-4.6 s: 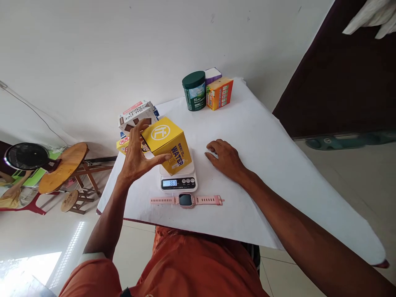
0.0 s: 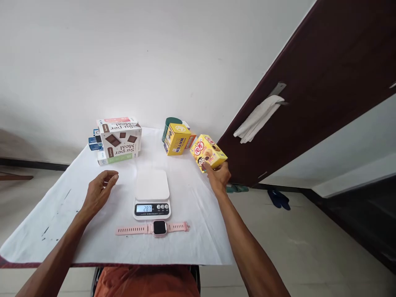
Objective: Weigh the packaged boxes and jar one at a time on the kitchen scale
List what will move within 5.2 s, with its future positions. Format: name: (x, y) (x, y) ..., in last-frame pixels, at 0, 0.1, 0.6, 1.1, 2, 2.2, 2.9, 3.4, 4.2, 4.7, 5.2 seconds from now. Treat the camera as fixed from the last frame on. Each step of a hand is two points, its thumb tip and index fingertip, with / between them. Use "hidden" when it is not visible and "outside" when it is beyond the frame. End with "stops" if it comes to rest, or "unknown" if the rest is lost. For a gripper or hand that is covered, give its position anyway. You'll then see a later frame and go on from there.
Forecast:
yellow biscuit box: (207, 153) (202, 152) (197, 151) stops
white Super Meal box: (121, 139) (121, 139) (121, 139) (125, 141) (122, 138) (151, 149) (158, 169) (158, 167) (159, 131) (163, 132) (163, 132)
left hand: (118, 175)/(118, 175) (119, 175)/(118, 176) (119, 177)/(117, 176) (120, 142)/(106, 124) (117, 143)/(105, 132) (141, 156)/(133, 137) (146, 177)/(142, 152) (149, 175)/(143, 159) (165, 135)/(154, 126) (167, 145)/(158, 134) (116, 128)/(107, 122)
right hand: (204, 162)/(212, 162) (201, 160)/(209, 160) (193, 160)/(201, 159) (186, 173)/(192, 170) (185, 175)/(186, 173) stops

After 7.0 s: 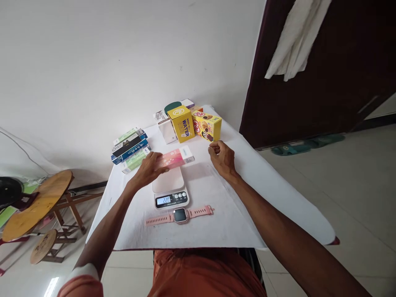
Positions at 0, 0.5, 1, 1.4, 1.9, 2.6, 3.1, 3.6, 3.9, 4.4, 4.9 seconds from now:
pink toothpaste box: (174, 158) (196, 141) (194, 144) stops
black and white toothpaste box: (127, 144) (127, 144) (127, 144) (126, 146) (129, 145) (164, 176) (161, 176) (172, 157) (194, 134) stops
left hand: (167, 167)/(163, 158) (190, 146)/(186, 140) (160, 153)/(157, 145) (124, 154)/(115, 145) (126, 154)/(121, 152) (155, 183)/(152, 178) (155, 182)/(148, 164) (164, 163)/(161, 158) (185, 141)/(183, 135) (162, 150)/(158, 143) (125, 156)/(115, 151)
right hand: (210, 149)/(209, 148) (215, 146)/(214, 146) (217, 139)/(228, 129) (211, 144)/(219, 136) (218, 150)/(224, 143) (219, 148)/(223, 144) (219, 147)/(222, 144) (220, 147)/(221, 143) (220, 146)/(221, 143) (219, 147)/(221, 144) (217, 148)/(220, 146)

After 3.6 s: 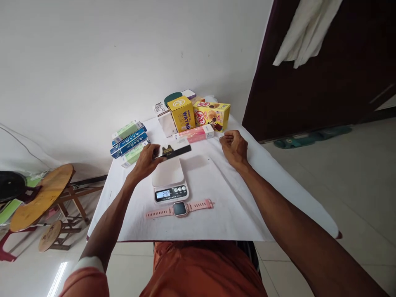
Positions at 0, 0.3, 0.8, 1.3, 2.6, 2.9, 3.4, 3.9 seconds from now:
black and white toothpaste box: (172, 151) (195, 127) (193, 131) stops
light green toothpaste box: (126, 130) (126, 130) (126, 130) (126, 130) (162, 163) (163, 166) (174, 149) (197, 119)
left hand: (164, 157)/(161, 152) (186, 134)/(183, 128) (162, 144)/(157, 136) (125, 150)/(114, 145) (155, 176)/(153, 163) (158, 178)/(154, 158) (166, 160)/(163, 148) (187, 127)/(182, 119)

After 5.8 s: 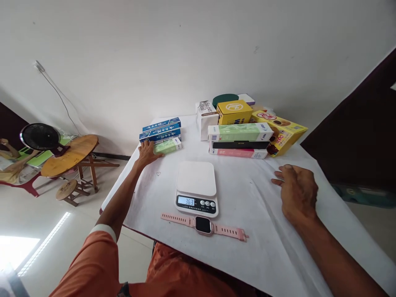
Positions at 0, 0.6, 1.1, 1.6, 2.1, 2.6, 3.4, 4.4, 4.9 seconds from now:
light green toothpaste box: (166, 147) (161, 152) (198, 173) (198, 172) (243, 120) (240, 125) stops
blue toothpaste box: (162, 135) (162, 135) (162, 135) (162, 135) (162, 135) (162, 135) (164, 134) (160, 153) (195, 171)
left hand: (162, 155)/(155, 145) (157, 163)/(152, 157) (187, 184)/(185, 168) (188, 182)/(187, 165) (232, 130)/(225, 117) (223, 135)/(218, 116) (163, 139)/(157, 128) (153, 163)/(148, 154) (183, 180)/(181, 166)
right hand: (283, 165)/(283, 168) (274, 168)/(271, 172) (278, 167)/(272, 172) (285, 166)/(275, 172) (285, 165)/(273, 173) (283, 168)/(274, 173) (273, 169)/(267, 175) (274, 165)/(266, 174) (278, 165)/(267, 173)

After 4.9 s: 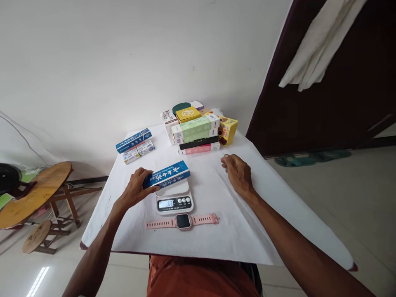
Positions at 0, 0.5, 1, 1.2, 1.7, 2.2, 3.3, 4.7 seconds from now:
blue toothpaste box: (167, 176) (158, 181) (153, 181) (163, 173) (226, 160) (215, 157) stops
small white printed box: (131, 155) (131, 155) (131, 155) (131, 155) (131, 155) (131, 155) (133, 157) (172, 181)
left hand: (159, 186)/(156, 174) (127, 166)/(132, 166) (129, 169)/(133, 171) (129, 169)/(133, 171) (132, 172)/(136, 175) (137, 174)/(138, 175) (141, 156)/(138, 151) (141, 169)/(145, 171)
right hand: (225, 154)/(222, 163) (185, 171)/(186, 159) (163, 187)/(157, 176) (170, 179)/(164, 167) (229, 167)/(223, 155) (208, 164)/(214, 165) unknown

